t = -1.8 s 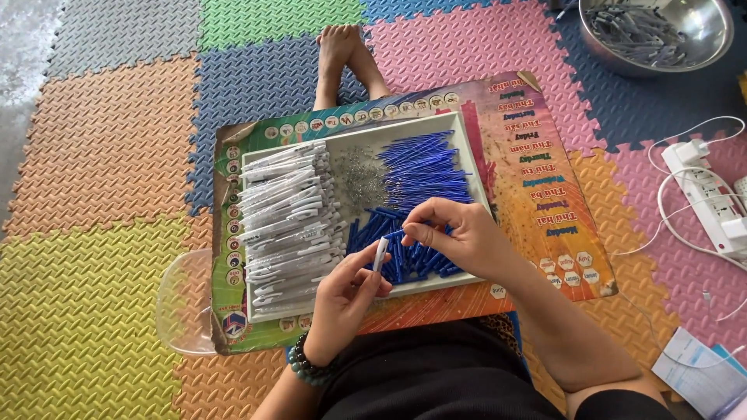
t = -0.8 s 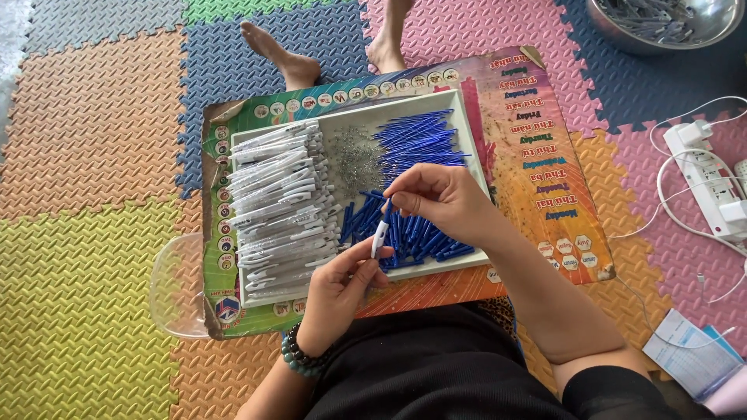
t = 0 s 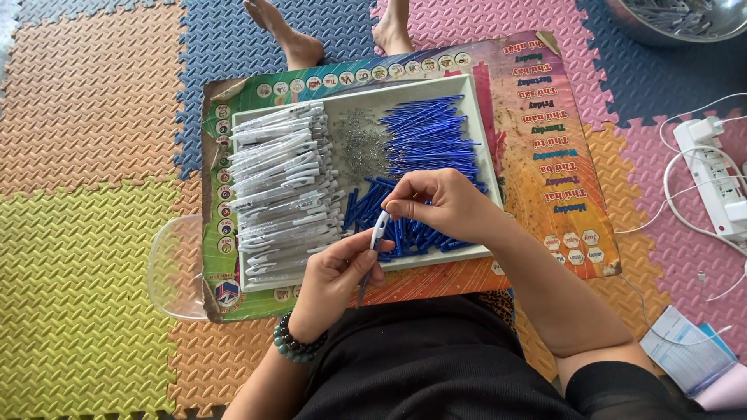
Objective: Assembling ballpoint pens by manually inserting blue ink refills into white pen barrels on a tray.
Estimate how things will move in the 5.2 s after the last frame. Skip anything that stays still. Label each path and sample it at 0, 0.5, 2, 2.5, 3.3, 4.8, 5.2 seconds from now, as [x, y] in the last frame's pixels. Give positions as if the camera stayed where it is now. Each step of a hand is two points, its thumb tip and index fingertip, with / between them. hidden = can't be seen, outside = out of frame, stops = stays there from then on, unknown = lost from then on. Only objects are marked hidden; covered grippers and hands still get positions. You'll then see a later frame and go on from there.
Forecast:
white pen barrel: [371, 252] [172, 239] hidden hidden hidden hidden hidden
blue pen plunger: [386, 210] [168, 207] hidden hidden hidden hidden hidden
white pen barrel: hidden hidden [267, 244] [369, 247] [369, 247] [350, 255] [363, 256]
small metal spring: hidden hidden [387, 156] [398, 169] [392, 192] hidden hidden
left hand: [368, 254]/[376, 226] [180, 249]/[165, 231] [263, 251]/[249, 242] [364, 235]/[372, 213] [361, 233]/[370, 210] [339, 236]/[347, 214] [359, 244]/[366, 218]
right hand: [390, 206]/[391, 214] [395, 170]/[393, 168] [389, 168]/[380, 154] [407, 170]/[392, 151] [398, 190]/[378, 148] [389, 201]/[393, 199] [379, 202]/[376, 188]

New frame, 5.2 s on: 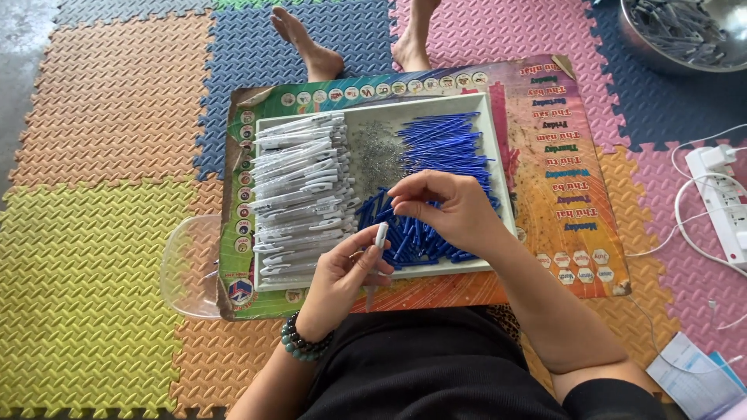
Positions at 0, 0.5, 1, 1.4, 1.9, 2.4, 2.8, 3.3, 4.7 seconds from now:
white pen barrel: [376, 261] [382, 265] [386, 270] [381, 260] [374, 256] [374, 259] [387, 267] [376, 264] [387, 276]
blue ink refill: hidden hidden hidden hidden [452, 189] [432, 213] [429, 223] hidden hidden
left hand: [374, 250]/[380, 224] [381, 259]/[392, 238] [386, 261]/[396, 241] [382, 256]/[388, 229] [369, 249]/[377, 223] [374, 252]/[383, 228] [388, 263]/[400, 241] [366, 249]/[373, 219] [385, 260]/[396, 236]
right hand: [396, 209]/[394, 195] [400, 239]/[390, 220] [397, 234]/[392, 201] [437, 196]/[430, 184] [466, 191]/[468, 188] [474, 196]/[469, 196] [453, 195]/[445, 196] [407, 228]/[420, 207] [414, 213]/[411, 203]

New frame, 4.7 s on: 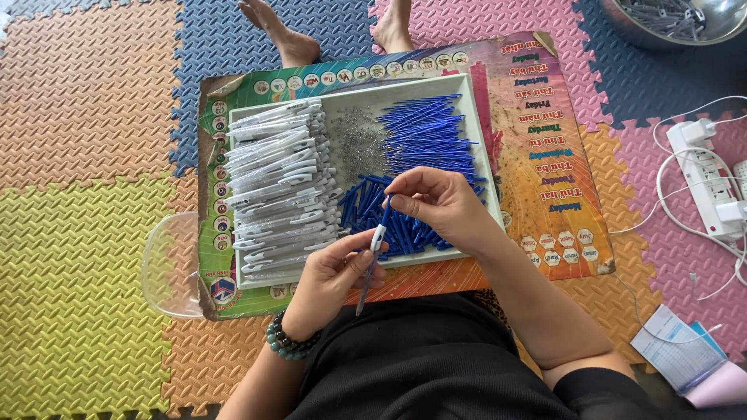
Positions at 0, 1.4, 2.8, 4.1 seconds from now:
left hand: [367, 252]/[376, 227] [362, 250]/[369, 228] [269, 210]/[269, 201] [327, 227]/[324, 226]
right hand: [393, 202]/[389, 193] [377, 218]/[378, 217] [368, 169]/[375, 165] [376, 212]/[372, 202]

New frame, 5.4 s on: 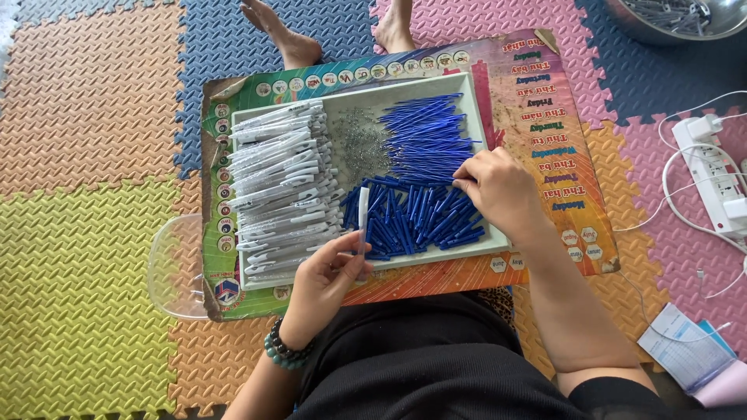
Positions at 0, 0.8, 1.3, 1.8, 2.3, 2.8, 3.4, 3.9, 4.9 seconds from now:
white pen barrel: [362, 231] [369, 244] [381, 255] [370, 248] [375, 250] [382, 251] [381, 252] [383, 249] [377, 253]
blue pen plunger: hidden hidden hidden hidden [406, 197] [406, 195] [400, 199] [397, 199] [389, 205]
left hand: [360, 259]/[362, 230] [361, 273]/[368, 246] [367, 285]/[381, 259] [362, 278]/[371, 253] [366, 280]/[375, 254] [372, 284]/[381, 256] [372, 283]/[381, 257] [371, 283]/[380, 257] [365, 287]/[376, 260]
right hand: [458, 180]/[461, 177] [452, 183]/[446, 179] [449, 175]/[428, 180] [432, 209]/[420, 208] [417, 197]/[413, 192] [405, 203]/[410, 178] [406, 188]/[405, 180] [405, 196]/[400, 188] [396, 208]/[391, 203]

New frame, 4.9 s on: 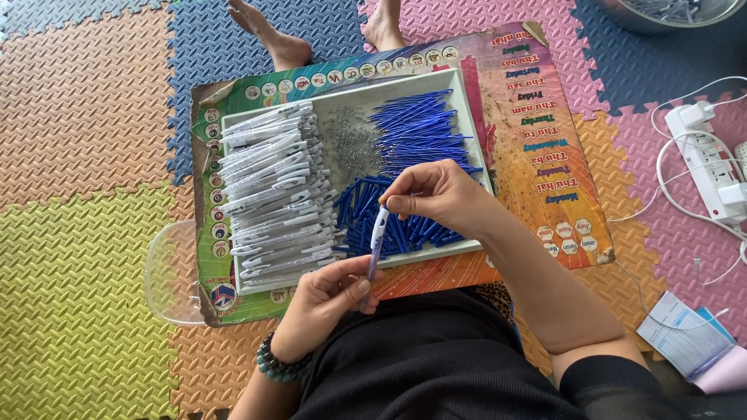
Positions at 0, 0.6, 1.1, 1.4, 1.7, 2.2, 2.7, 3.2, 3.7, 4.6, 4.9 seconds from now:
white pen barrel: [375, 252] [143, 263] hidden hidden hidden hidden hidden hidden hidden hidden hidden
blue pen plunger: [385, 204] [139, 231] hidden hidden hidden hidden hidden hidden hidden hidden hidden
white pen barrel: hidden hidden hidden [270, 225] [264, 224] [356, 221] [361, 224] [360, 222] [362, 223] [360, 224] [350, 222]
small metal spring: hidden hidden hidden hidden hidden [384, 147] [384, 142] [367, 180] [371, 181] hidden hidden
blue ink refill: hidden hidden hidden hidden hidden hidden hidden hidden hidden [412, 160] [395, 155]
left hand: [363, 287]/[374, 260] [148, 294]/[145, 280] [213, 238]/[212, 224] [263, 233]/[269, 223] [260, 229]/[264, 216] [356, 238]/[354, 217] [360, 238]/[356, 213] [360, 238]/[356, 213] [361, 240]/[358, 214] [360, 240]/[358, 213] [350, 249]/[349, 220]
right hand: [392, 206]/[387, 202] [371, 163]/[376, 158] [375, 169]/[377, 162] [374, 167]/[374, 157] [371, 159]/[375, 157] [397, 146]/[392, 148] [394, 152]/[384, 141] [374, 181]/[373, 166] [377, 186]/[374, 175] [437, 160]/[446, 156] [417, 158]/[409, 151]

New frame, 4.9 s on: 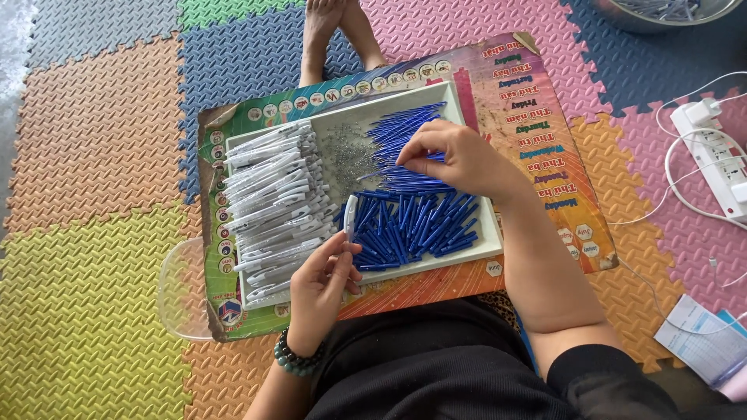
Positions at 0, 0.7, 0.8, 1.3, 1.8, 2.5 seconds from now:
blue ink refill: [388, 168] [379, 189] [374, 193] hidden hidden hidden
right hand: [409, 170]/[401, 163] [394, 165]/[386, 174] [385, 177]/[379, 181] [377, 193]/[379, 185] [358, 196]/[349, 197] [370, 183]/[361, 181]

